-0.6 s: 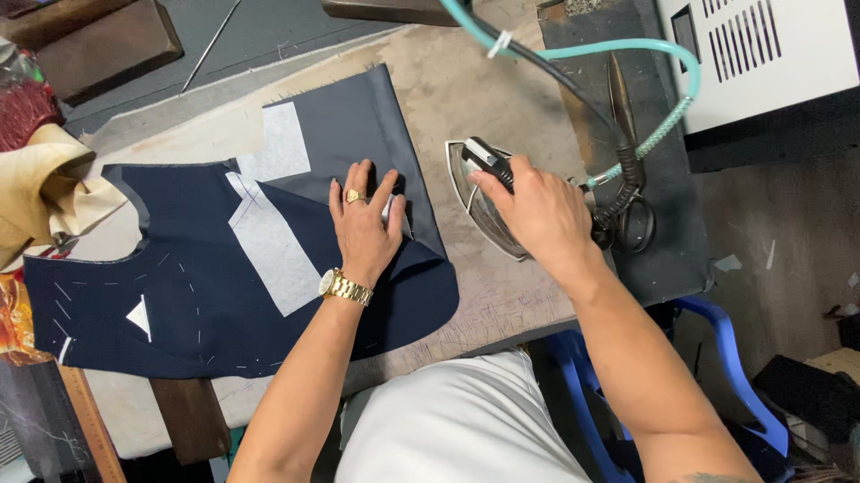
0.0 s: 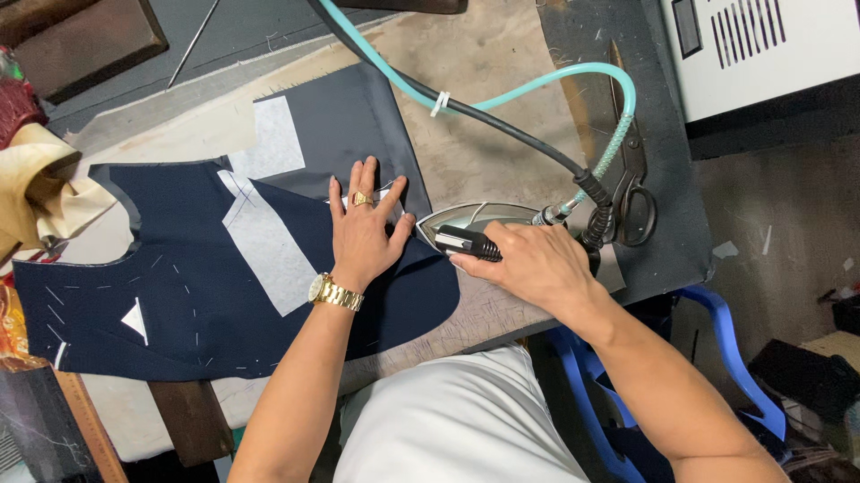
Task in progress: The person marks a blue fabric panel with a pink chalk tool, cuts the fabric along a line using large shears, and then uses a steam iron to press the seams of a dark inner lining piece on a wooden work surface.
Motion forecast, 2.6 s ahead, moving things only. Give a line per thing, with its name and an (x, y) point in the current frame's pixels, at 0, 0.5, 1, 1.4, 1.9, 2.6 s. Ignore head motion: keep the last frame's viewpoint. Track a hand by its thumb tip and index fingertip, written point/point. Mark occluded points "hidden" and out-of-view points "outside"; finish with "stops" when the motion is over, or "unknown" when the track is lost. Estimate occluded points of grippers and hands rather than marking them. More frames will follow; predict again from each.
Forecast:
steam iron with black handle: (486, 237) (492, 214) (472, 229) (503, 171) (493, 222) (482, 143)
left hand: (410, 217)/(404, 180) (401, 185)/(394, 155) (400, 189)/(399, 156) (388, 177)/(390, 149) (396, 176)/(396, 148) (394, 171)/(389, 141)
right hand: (459, 256)/(497, 249) (469, 206)/(504, 212) (444, 230)/(485, 232) (486, 139)/(519, 160) (470, 224)/(505, 227) (464, 108)/(496, 127)

